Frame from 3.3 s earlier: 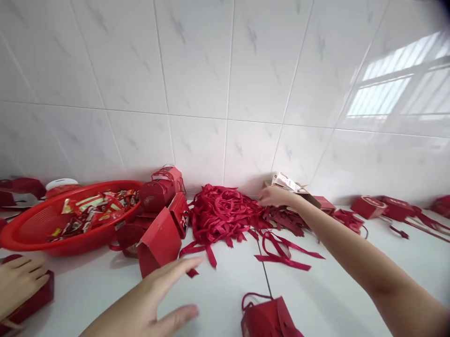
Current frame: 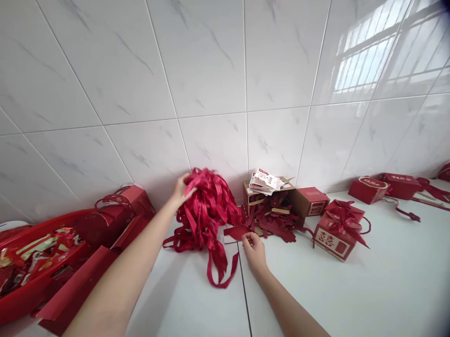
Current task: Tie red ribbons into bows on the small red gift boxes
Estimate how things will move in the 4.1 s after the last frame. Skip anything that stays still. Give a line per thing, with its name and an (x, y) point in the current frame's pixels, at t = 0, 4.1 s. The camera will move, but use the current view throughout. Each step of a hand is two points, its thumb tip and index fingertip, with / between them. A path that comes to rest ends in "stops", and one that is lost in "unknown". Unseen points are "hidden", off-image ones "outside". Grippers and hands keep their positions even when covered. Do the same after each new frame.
pile of red satin ribbons: (207, 208) (227, 227)
left hand: (199, 176)/(197, 174) (207, 199)/(204, 197)

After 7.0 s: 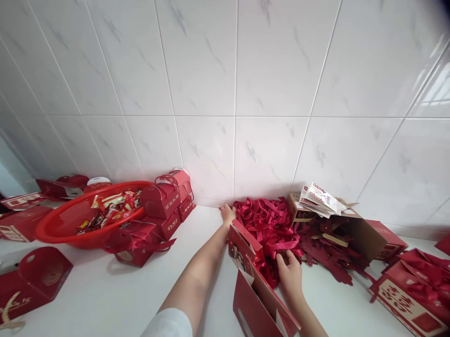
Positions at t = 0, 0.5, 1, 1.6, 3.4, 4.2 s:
small red gift box with cord handle: (173, 188) (173, 188) (179, 187) (206, 191) (226, 220) (226, 220)
left hand: (237, 202)/(234, 199) (196, 179)/(186, 169) (187, 188)/(174, 175) (212, 196)/(198, 182) (215, 201)/(213, 199) (179, 212)/(176, 203)

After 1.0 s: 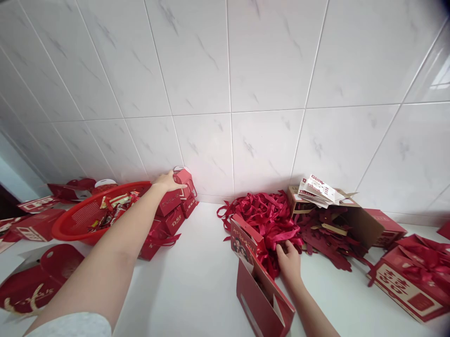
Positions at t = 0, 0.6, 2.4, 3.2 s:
small red gift box with cord handle: (180, 185) (206, 188) (227, 215) (227, 215)
left hand: (188, 187)/(175, 175) (212, 193)/(198, 180) (215, 197)/(214, 196) (182, 210)/(179, 201)

